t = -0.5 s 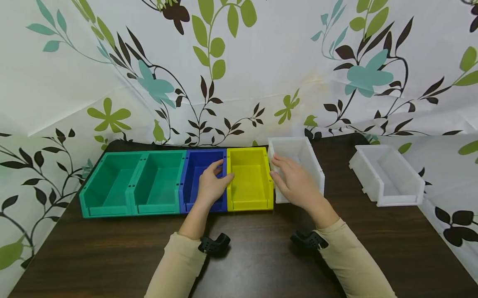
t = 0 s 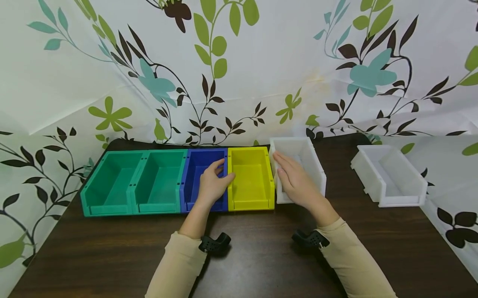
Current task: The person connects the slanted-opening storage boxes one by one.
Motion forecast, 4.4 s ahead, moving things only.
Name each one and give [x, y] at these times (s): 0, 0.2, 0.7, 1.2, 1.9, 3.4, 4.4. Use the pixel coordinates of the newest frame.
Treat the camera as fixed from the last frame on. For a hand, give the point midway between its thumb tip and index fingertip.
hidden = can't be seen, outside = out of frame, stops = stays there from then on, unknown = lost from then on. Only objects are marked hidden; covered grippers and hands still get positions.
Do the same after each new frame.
right hand: [275, 162] [275, 162] [274, 162] [274, 162] [272, 162] [268, 166] [290, 163]

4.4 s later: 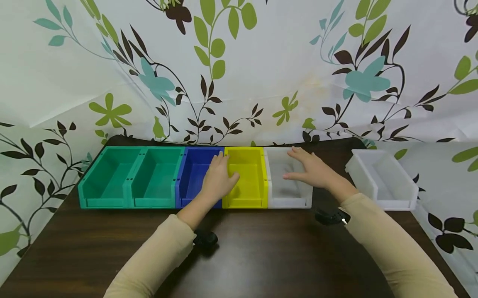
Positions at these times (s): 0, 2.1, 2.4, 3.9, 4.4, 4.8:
white plastic storage bin: [288, 177] [275, 178] stops
white plastic storage bin: [382, 180] [380, 181] [373, 180] [324, 167] stops
left hand: [230, 164] [250, 167] stops
right hand: [285, 164] [411, 184] [403, 186] [347, 169] stops

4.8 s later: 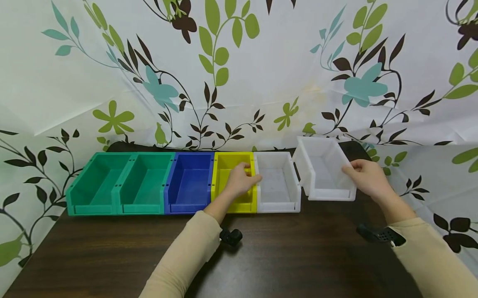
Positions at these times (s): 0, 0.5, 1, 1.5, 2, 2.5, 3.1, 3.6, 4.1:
white plastic storage bin: [325, 169] [325, 168] [325, 168] [324, 171] [326, 171] [326, 172] [323, 175] [322, 178] [320, 179]
right hand: [347, 169] [337, 159] [321, 151] [314, 155] [302, 160] [302, 158] [299, 162] [299, 164] [297, 165]

